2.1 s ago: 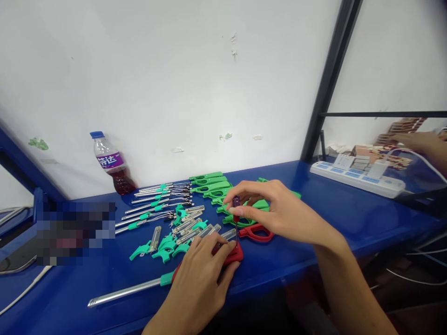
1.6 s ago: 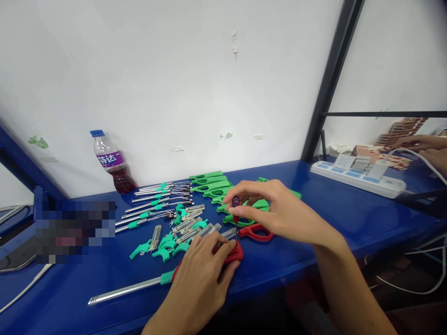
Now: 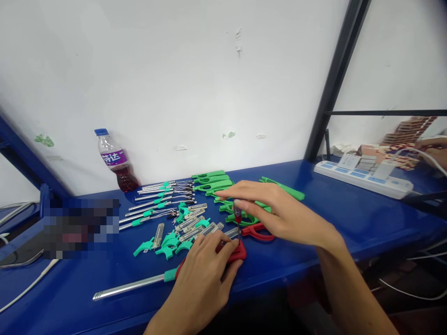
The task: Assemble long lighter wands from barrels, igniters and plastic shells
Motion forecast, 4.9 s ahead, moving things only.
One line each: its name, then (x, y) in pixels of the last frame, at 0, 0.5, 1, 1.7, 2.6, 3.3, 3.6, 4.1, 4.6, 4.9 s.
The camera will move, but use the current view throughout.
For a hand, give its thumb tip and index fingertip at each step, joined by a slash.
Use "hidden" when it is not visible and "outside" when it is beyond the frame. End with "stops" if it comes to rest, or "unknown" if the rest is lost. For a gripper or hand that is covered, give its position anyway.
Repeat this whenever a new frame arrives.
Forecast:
small purple-handled screwdriver: (238, 219) (239, 223) (243, 224) hidden (241, 230) (243, 228) (243, 229) (242, 227) (241, 230) (245, 232)
left hand: (234, 257)/(241, 244) (235, 257)/(241, 246) (237, 258)/(241, 246) (234, 248)/(236, 254) (232, 245)/(241, 255) (233, 245)/(241, 254) (234, 246)/(240, 252) (233, 245)/(238, 255) (233, 246)/(238, 256) (234, 247)/(240, 252)
right hand: (233, 205)/(212, 199) (237, 203)/(224, 207) (226, 198)/(261, 207) (216, 219)/(260, 219) (224, 227)/(248, 217) (231, 213)/(231, 226) (229, 222)/(257, 218) (232, 208)/(226, 208) (230, 225)/(233, 228) (227, 229)/(241, 221)

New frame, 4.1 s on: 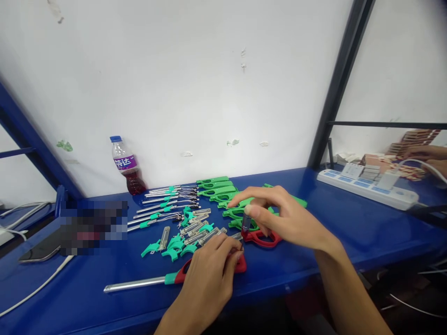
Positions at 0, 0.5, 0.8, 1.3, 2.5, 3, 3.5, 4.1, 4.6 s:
left hand: (236, 249)/(241, 259) (236, 250)/(241, 260) (237, 251)/(243, 257) (238, 250)/(243, 259) (238, 251)/(245, 257) (236, 251)/(244, 256) (237, 250)/(243, 260) (233, 251)/(242, 255) (232, 259)/(240, 255)
right hand: (236, 213)/(231, 213) (234, 228)/(237, 232) (231, 232)/(244, 226) (239, 229)/(235, 231) (239, 216)/(241, 229) (231, 230)/(247, 223) (237, 223)/(233, 233) (227, 221)/(255, 216) (228, 224)/(255, 216)

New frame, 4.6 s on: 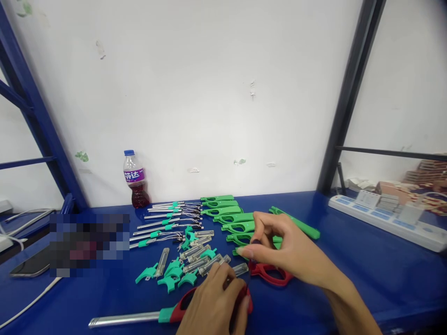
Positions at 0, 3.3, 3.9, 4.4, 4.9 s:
assembled red lighter wand: (177, 314) (354, 231) stops
small purple-handled screwdriver: (253, 263) (319, 239) (308, 241) (317, 238) (330, 251)
metal barrel with teal collar and wires: (147, 242) (147, 242) (121, 253) (125, 248) (143, 242)
red outer shell half with sticker: (282, 274) (282, 274) (282, 274) (282, 274) (291, 277)
left hand: (236, 296)/(246, 292) (164, 244)/(170, 240) (156, 248)/(155, 237) (143, 238)/(152, 238) (146, 233)/(155, 226)
right hand: (236, 255)/(266, 247) (310, 243)/(311, 243) (306, 249)/(304, 246) (305, 247)/(295, 233) (299, 280)/(292, 260)

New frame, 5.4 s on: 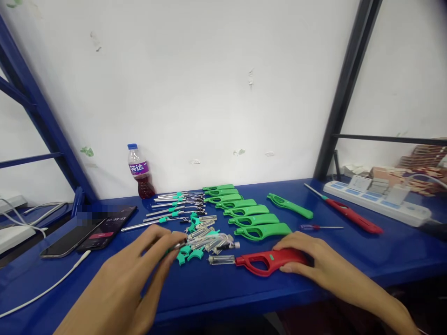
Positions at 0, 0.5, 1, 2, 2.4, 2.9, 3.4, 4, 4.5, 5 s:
metal barrel with teal collar and wires: (175, 248) (178, 272) (182, 293) (187, 296) (188, 294) (190, 294) (191, 295) (194, 295) stops
red outer shell half with sticker: (275, 260) (254, 265) (284, 247) stops
red hollow shell half: hidden (253, 270) (248, 273) (246, 275) (249, 278) (249, 280) stops
right hand: (280, 266)/(275, 253) (259, 276)/(255, 262) (288, 249)/(286, 241) (245, 287)/(241, 272) (248, 292)/(243, 279) (249, 293)/(249, 291) (249, 292)/(246, 293) (251, 287)/(246, 294) stops

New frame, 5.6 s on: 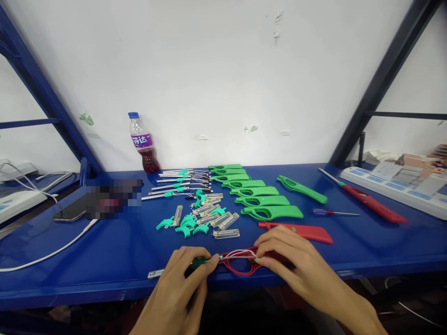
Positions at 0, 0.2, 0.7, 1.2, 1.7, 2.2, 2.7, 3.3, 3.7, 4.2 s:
teal plastic trigger: (200, 229) (200, 229) (200, 229) (202, 223) (241, 265) (242, 261) (246, 263) stops
left hand: (197, 272)/(221, 256) (198, 273)/(221, 256) (191, 230)/(202, 217) (192, 220)/(200, 210) (219, 265)/(236, 259) (218, 260)/(239, 251) (225, 261)/(241, 258) (229, 259)/(242, 258) (221, 258)/(244, 251) (219, 257)/(243, 248)

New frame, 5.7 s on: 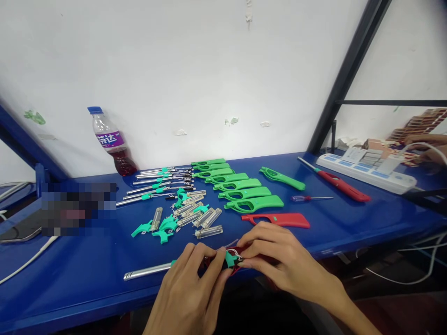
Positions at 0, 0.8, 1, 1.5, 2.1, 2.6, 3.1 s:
left hand: (219, 267)/(230, 252) (219, 268)/(230, 256) (219, 268)/(229, 256) (219, 267)/(229, 255) (221, 267)/(229, 254) (220, 263)/(228, 243) (222, 265)/(228, 245)
right hand: (242, 265)/(242, 265) (249, 270)/(245, 263) (251, 273)/(246, 264) (246, 275)/(253, 272) (247, 255)/(230, 252) (245, 255)/(232, 253) (246, 255)/(235, 255)

